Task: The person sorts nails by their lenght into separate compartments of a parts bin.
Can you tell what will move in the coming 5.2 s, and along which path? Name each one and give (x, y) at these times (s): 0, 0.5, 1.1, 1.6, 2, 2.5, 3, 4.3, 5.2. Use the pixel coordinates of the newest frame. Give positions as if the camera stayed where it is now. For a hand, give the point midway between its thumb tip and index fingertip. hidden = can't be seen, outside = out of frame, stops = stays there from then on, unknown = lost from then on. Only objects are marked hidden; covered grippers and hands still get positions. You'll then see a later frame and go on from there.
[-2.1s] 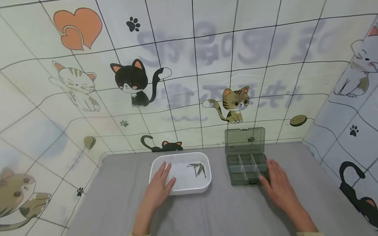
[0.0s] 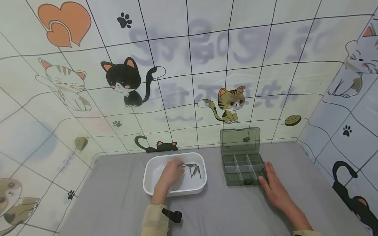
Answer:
thin metal nail: (187, 167) (185, 168) (186, 169) (187, 169) (187, 169) (187, 169) (189, 166) (205, 163) (226, 169)
left hand: (186, 167) (185, 171) (185, 172) (185, 173) (185, 173) (185, 174) (187, 170) (202, 165) (224, 170)

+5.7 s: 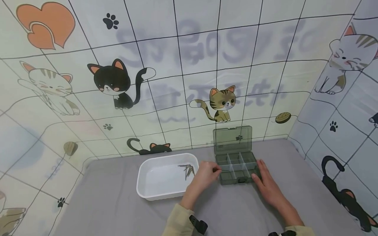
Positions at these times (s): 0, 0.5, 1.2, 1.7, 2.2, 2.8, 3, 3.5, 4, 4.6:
left hand: (224, 171) (226, 169) (220, 168) (208, 165) (193, 165) (189, 167) (188, 167) (190, 170) (190, 172) (189, 175)

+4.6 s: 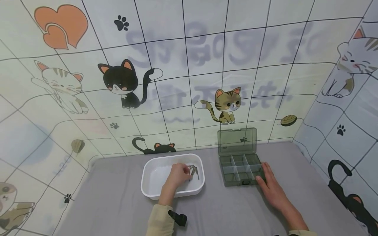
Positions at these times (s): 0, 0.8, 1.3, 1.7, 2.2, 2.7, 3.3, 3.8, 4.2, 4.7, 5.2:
thin metal nail: hidden (188, 174) (191, 171) (194, 168) (200, 164) (215, 167) (226, 168) (228, 172) (230, 176) hidden hidden
left hand: (193, 176) (190, 177) (192, 174) (193, 170) (198, 167) (213, 169) (224, 169) (226, 171) (229, 172) (225, 171) (220, 166)

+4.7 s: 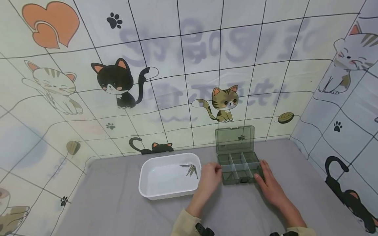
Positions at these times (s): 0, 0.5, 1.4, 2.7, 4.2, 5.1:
left hand: (223, 170) (218, 165) (198, 160) (190, 172) (187, 175) (190, 172)

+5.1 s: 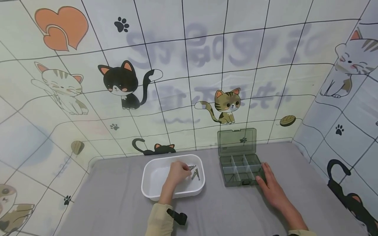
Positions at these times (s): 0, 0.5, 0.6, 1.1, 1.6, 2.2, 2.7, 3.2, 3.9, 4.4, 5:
thin metal nail: (193, 168) (195, 167) (195, 167) (199, 164) (206, 162) (216, 161) (226, 164) (230, 169) (231, 174) (231, 177) hidden
left hand: (192, 173) (193, 171) (194, 170) (196, 166) (202, 164) (214, 163) (223, 166) (228, 171) stops

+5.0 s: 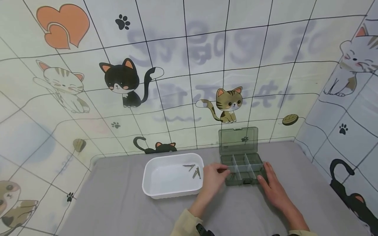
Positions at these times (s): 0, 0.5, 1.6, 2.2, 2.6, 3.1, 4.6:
left hand: (232, 170) (227, 170) (205, 163) (188, 160) (186, 162) (187, 163) (190, 169)

